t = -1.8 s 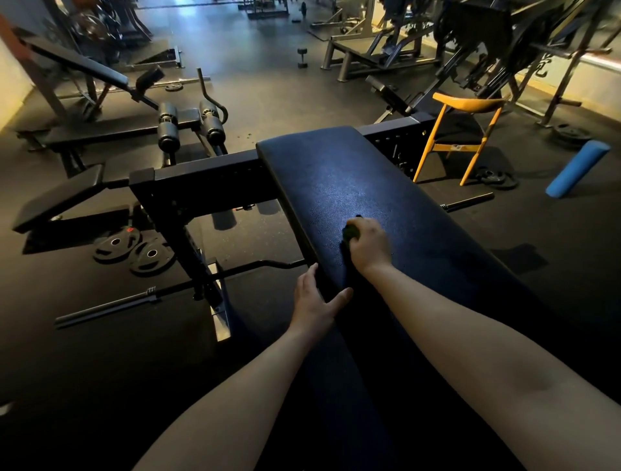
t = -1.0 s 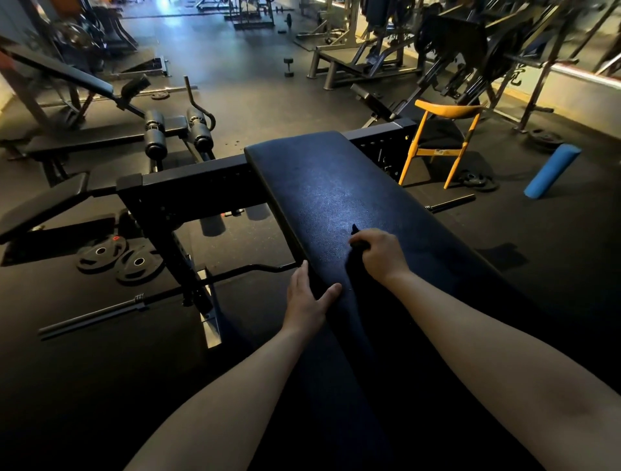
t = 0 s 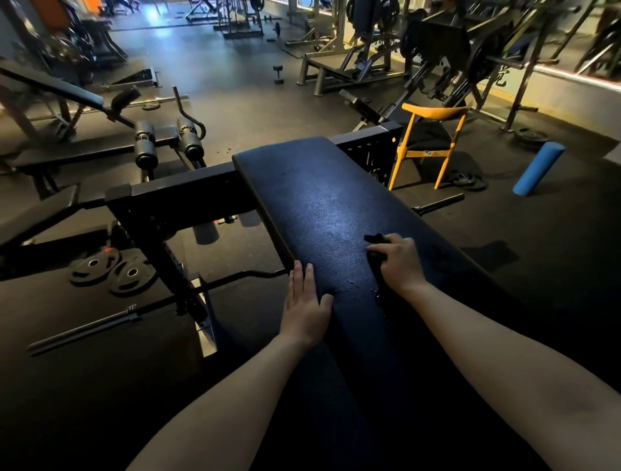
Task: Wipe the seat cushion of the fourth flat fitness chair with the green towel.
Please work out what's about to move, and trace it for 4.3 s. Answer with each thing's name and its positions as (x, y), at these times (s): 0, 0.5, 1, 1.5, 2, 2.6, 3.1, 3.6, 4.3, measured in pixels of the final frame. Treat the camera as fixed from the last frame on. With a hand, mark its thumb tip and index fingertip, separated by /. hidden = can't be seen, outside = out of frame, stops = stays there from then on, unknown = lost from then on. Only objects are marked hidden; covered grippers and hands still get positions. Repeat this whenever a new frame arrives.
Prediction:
green towel: (376, 245) (338, 256) (407, 231) (393, 237) (466, 238) (424, 223) (419, 227) (417, 248) (413, 251)
left hand: (327, 292)/(307, 263) (335, 268)/(321, 244) (354, 275)/(346, 251) (391, 266)/(387, 245) (406, 277)/(401, 254) stops
right hand: (380, 255)/(368, 249) (338, 277)/(327, 265) (415, 245)/(397, 235) (394, 249)/(383, 244) (469, 249)/(461, 234) (431, 229)/(421, 217) (424, 235)/(410, 229) (419, 255)/(407, 247) (417, 260)/(404, 246)

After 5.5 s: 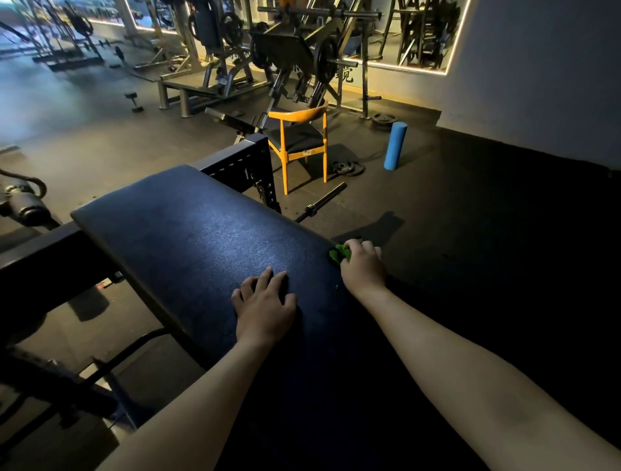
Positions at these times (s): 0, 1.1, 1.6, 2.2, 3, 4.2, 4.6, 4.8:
green towel: (340, 253) (250, 299) (302, 265) (285, 257) (237, 281) (216, 298) (180, 342) (160, 339)
left hand: (290, 292)/(283, 270) (247, 323)/(236, 299) (247, 320)/(235, 297) (238, 328)/(231, 297) (210, 341)/(182, 310) (209, 355)/(171, 329) (208, 368)/(172, 330) (189, 357)/(151, 320)
right hand: (349, 257)/(349, 244) (257, 311)/(240, 298) (308, 280)/(301, 260) (297, 271)/(286, 251) (246, 288)/(233, 273) (229, 303)/(212, 297) (190, 342)/(173, 332) (165, 344)/(149, 311)

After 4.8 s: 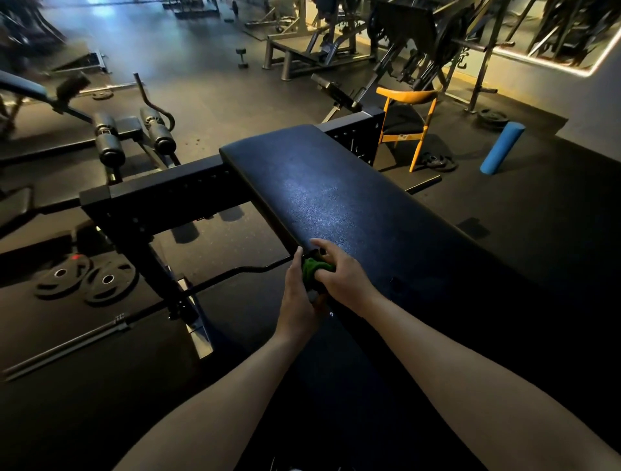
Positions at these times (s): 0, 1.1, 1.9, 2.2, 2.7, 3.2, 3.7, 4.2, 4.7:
green towel: (314, 269) (306, 255) (339, 292) (350, 317) (332, 300) (359, 347) (364, 323) (371, 346) (381, 355)
left hand: (328, 291)/(305, 252) (303, 268)/(308, 247) (338, 300)/(349, 290) (346, 330)/(355, 312) (334, 314)/(332, 303) (362, 360)/(364, 341) (363, 338)/(366, 318) (367, 361)/(369, 332) (389, 372)/(390, 350)
right hand: (318, 274)/(308, 244) (341, 271)/(332, 251) (374, 308)/(364, 298) (378, 322)/(372, 312) (376, 318)/(371, 311) (384, 336)/(375, 321) (392, 326)/(380, 316) (396, 328)/(381, 317) (388, 326)/(377, 318)

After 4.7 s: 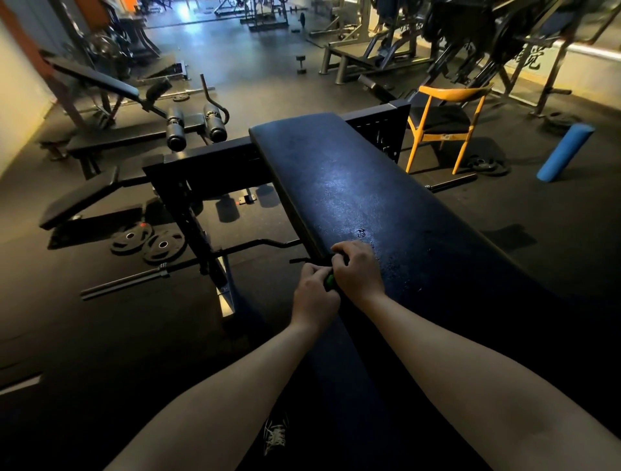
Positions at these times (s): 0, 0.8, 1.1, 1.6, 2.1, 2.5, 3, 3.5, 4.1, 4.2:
green towel: (328, 278) (332, 220) (316, 222) (365, 210) (319, 219) (384, 212) (352, 221) (417, 206) (410, 206) (430, 204)
left hand: (331, 291)/(337, 277) (328, 260)/(310, 216) (309, 253)/(300, 228) (319, 245)/(309, 223) (312, 246)/(308, 223) (335, 250)/(329, 225) (349, 238)/(338, 214) (371, 242)/(364, 220) (401, 238)/(395, 214) (412, 242)/(410, 219)
right hand: (338, 257)/(332, 252) (334, 233)/(329, 217) (313, 243)/(305, 231) (367, 224)/(357, 218) (324, 237)/(310, 225) (387, 228)/(375, 215) (352, 235)/(344, 228) (423, 221)/(412, 211) (415, 220)/(404, 214) (432, 217)/(423, 212)

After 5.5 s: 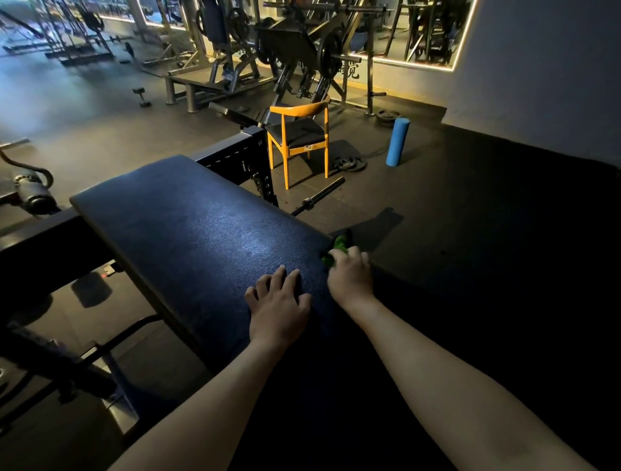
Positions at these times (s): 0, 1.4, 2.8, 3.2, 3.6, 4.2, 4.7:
green towel: (339, 247) (357, 249) (348, 264) (276, 297) (297, 268) (249, 264) (174, 332)
left hand: (304, 291)/(295, 267) (304, 292)/(300, 270) (287, 352)/(269, 326) (261, 356)/(240, 328) (254, 369)/(211, 345) (246, 370)/(194, 346) (235, 376)/(202, 352)
right hand: (335, 265)/(333, 251) (357, 269)/(352, 251) (352, 284)/(347, 264) (292, 322)/(270, 303) (297, 291)/(290, 273) (264, 280)/(249, 275) (195, 340)/(183, 348)

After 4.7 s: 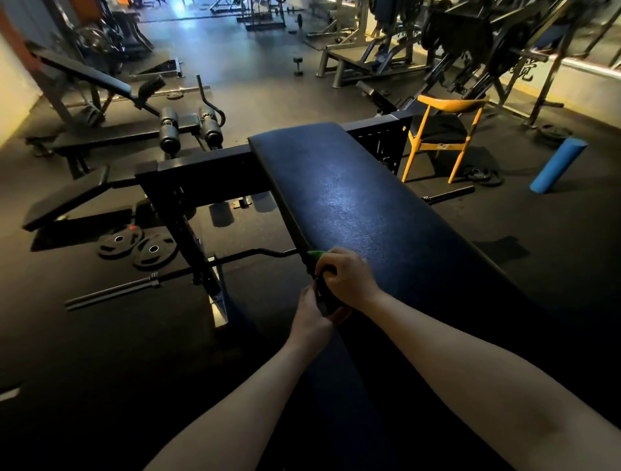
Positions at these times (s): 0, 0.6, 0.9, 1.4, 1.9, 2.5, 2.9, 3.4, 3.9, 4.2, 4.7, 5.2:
green towel: (316, 258) (317, 284) (343, 315) (321, 317) (333, 298) (337, 309) (357, 352) (357, 350) (383, 406) (367, 367) (379, 391) (374, 339)
left hand: (349, 312)/(328, 283) (318, 305)/(303, 279) (343, 330)/(343, 312) (311, 322)/(314, 302) (327, 313)/(335, 294) (338, 314)/(334, 304) (357, 364)/(357, 352) (364, 356)/(356, 349) (384, 415)/(385, 411) (368, 383)/(360, 365) (383, 409)/(381, 390) (394, 387)/(362, 326)
right hand: (329, 271)/(318, 273) (337, 289)/(327, 298) (362, 324)/(350, 330) (353, 332)/(344, 300) (369, 332)/(361, 313) (387, 350)/(377, 341) (391, 362)/(384, 350) (399, 379)/(393, 369) (413, 398)/(399, 383) (411, 394)/(397, 383) (396, 394)/(388, 376) (386, 347)/(369, 322)

